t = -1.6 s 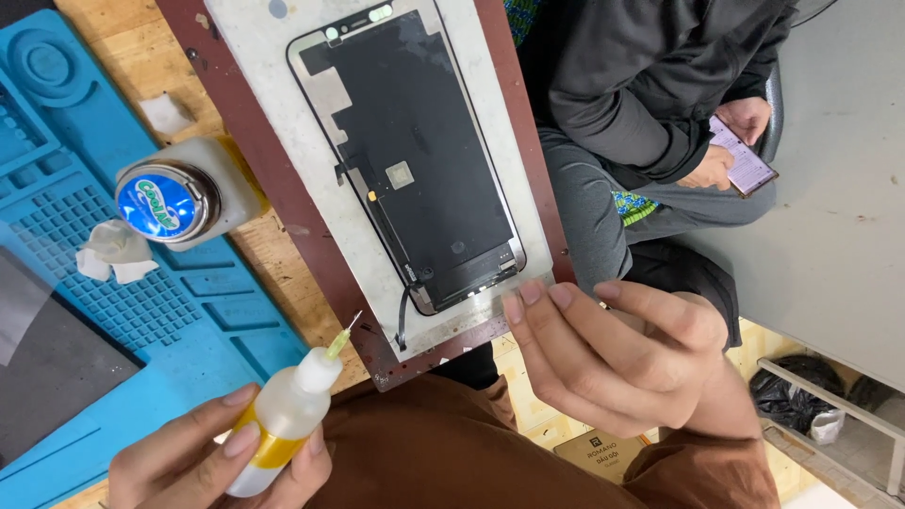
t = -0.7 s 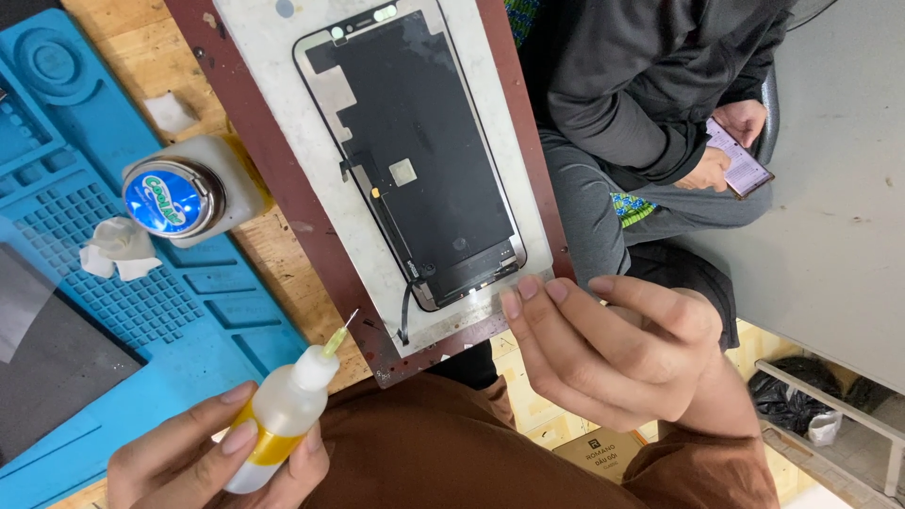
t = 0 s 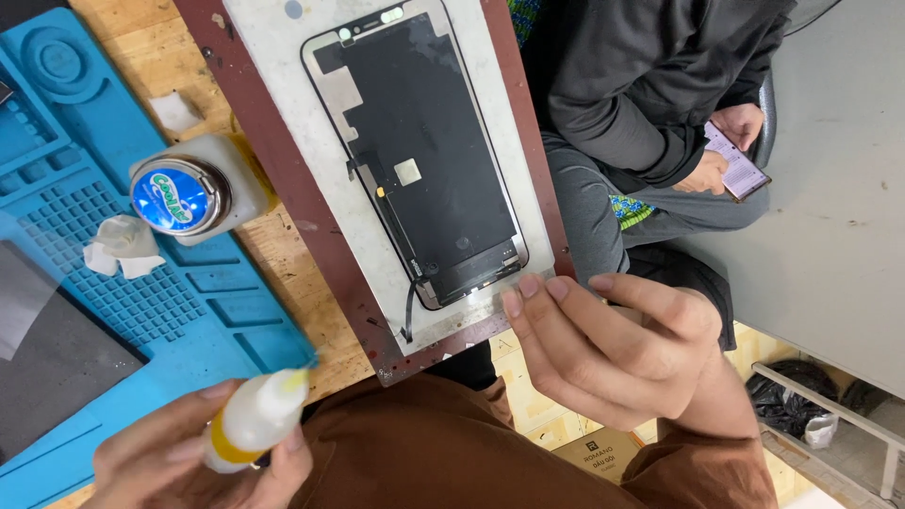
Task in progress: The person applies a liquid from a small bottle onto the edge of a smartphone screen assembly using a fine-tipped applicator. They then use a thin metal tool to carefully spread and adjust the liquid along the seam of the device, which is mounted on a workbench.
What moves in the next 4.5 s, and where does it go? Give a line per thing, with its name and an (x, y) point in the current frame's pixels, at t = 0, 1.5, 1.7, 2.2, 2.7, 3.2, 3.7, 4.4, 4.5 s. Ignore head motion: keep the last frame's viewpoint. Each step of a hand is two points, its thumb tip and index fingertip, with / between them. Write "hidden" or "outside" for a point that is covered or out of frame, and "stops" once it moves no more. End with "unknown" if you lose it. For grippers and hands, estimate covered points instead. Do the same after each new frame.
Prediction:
small needle-tip bottle with yellow label: (252, 421) (328, 459) (329, 434) (323, 410) (279, 432) (127, 412) (173, 408) stops
small thin clear pry blade: (489, 298) (533, 422) (468, 434) (402, 427) (390, 430) (563, 444) (600, 377) (443, 279) (434, 277)
black screen flex cable: (409, 312) (409, 312) (409, 312) (409, 312) (409, 312) (409, 312) (409, 312) (416, 297) (420, 296)
left hand: (293, 415)/(214, 412) outside outside outside outside (136, 466)/outside (196, 461)/(48, 499) (390, 300)/(379, 282) (381, 305)/(386, 286)
right hand: (525, 297)/(516, 310) (552, 416)/(562, 423) (489, 421)/(490, 429) (424, 403)/(424, 418) (420, 405)/(418, 425) (583, 437)/(602, 441) (626, 359)/(642, 363) (456, 257)/(464, 267) (448, 257)/(454, 262)

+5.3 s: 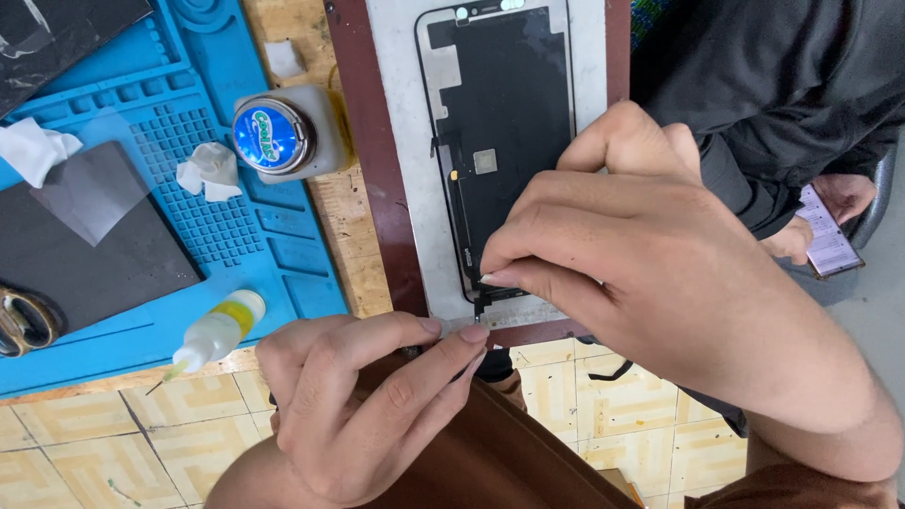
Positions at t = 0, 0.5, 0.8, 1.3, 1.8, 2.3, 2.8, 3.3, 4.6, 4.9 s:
black screen flex cable: (481, 305) (481, 310) (480, 311) (486, 312) (493, 319) (498, 323) stops
left hand: (475, 345)/(471, 328) (483, 344)/(478, 330) (479, 337)/(475, 328) (489, 341)/(481, 335) (499, 367)/(494, 349) (506, 373)/(499, 362) (505, 377)/(498, 364) (507, 378)/(504, 366) (503, 379)/(502, 368) (501, 386)/(497, 370)
right hand: (496, 254)/(511, 277) (505, 265)/(517, 295) (494, 272)/(517, 305) (507, 262)/(524, 287) (523, 251)/(527, 288) (529, 244)/(534, 285) (534, 239)/(542, 285) (538, 236)/(549, 283) (557, 231)/(559, 288) (554, 231)/(557, 287)

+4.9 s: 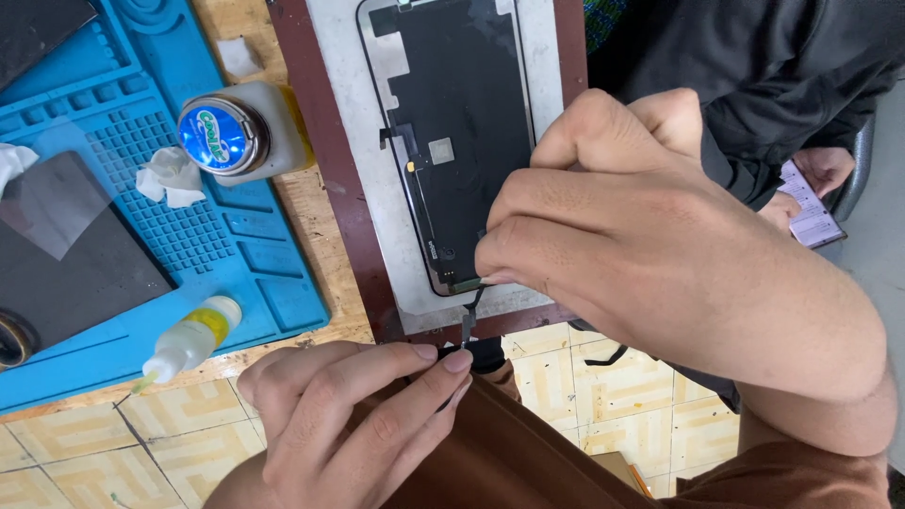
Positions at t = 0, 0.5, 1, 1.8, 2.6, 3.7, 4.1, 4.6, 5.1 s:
black screen flex cable: (468, 318) (467, 319) (467, 320) (468, 320) (465, 321) (463, 320) (459, 320) (450, 316) (449, 317)
left hand: (462, 376)/(455, 360) (460, 371)/(455, 360) (457, 372)/(455, 364) (459, 373)/(454, 365) (458, 373)/(449, 366) (458, 373)/(445, 361) (456, 374)/(445, 362) (442, 374)/(427, 351) (430, 370)/(416, 353)
right hand: (497, 214)/(506, 272) (499, 212)/(511, 270) (499, 217)/(510, 265) (502, 214)/(517, 266) (507, 210)/(506, 254) (517, 206)/(527, 252) (517, 222)/(533, 266) (555, 371)/(571, 390) (547, 386)/(562, 405)

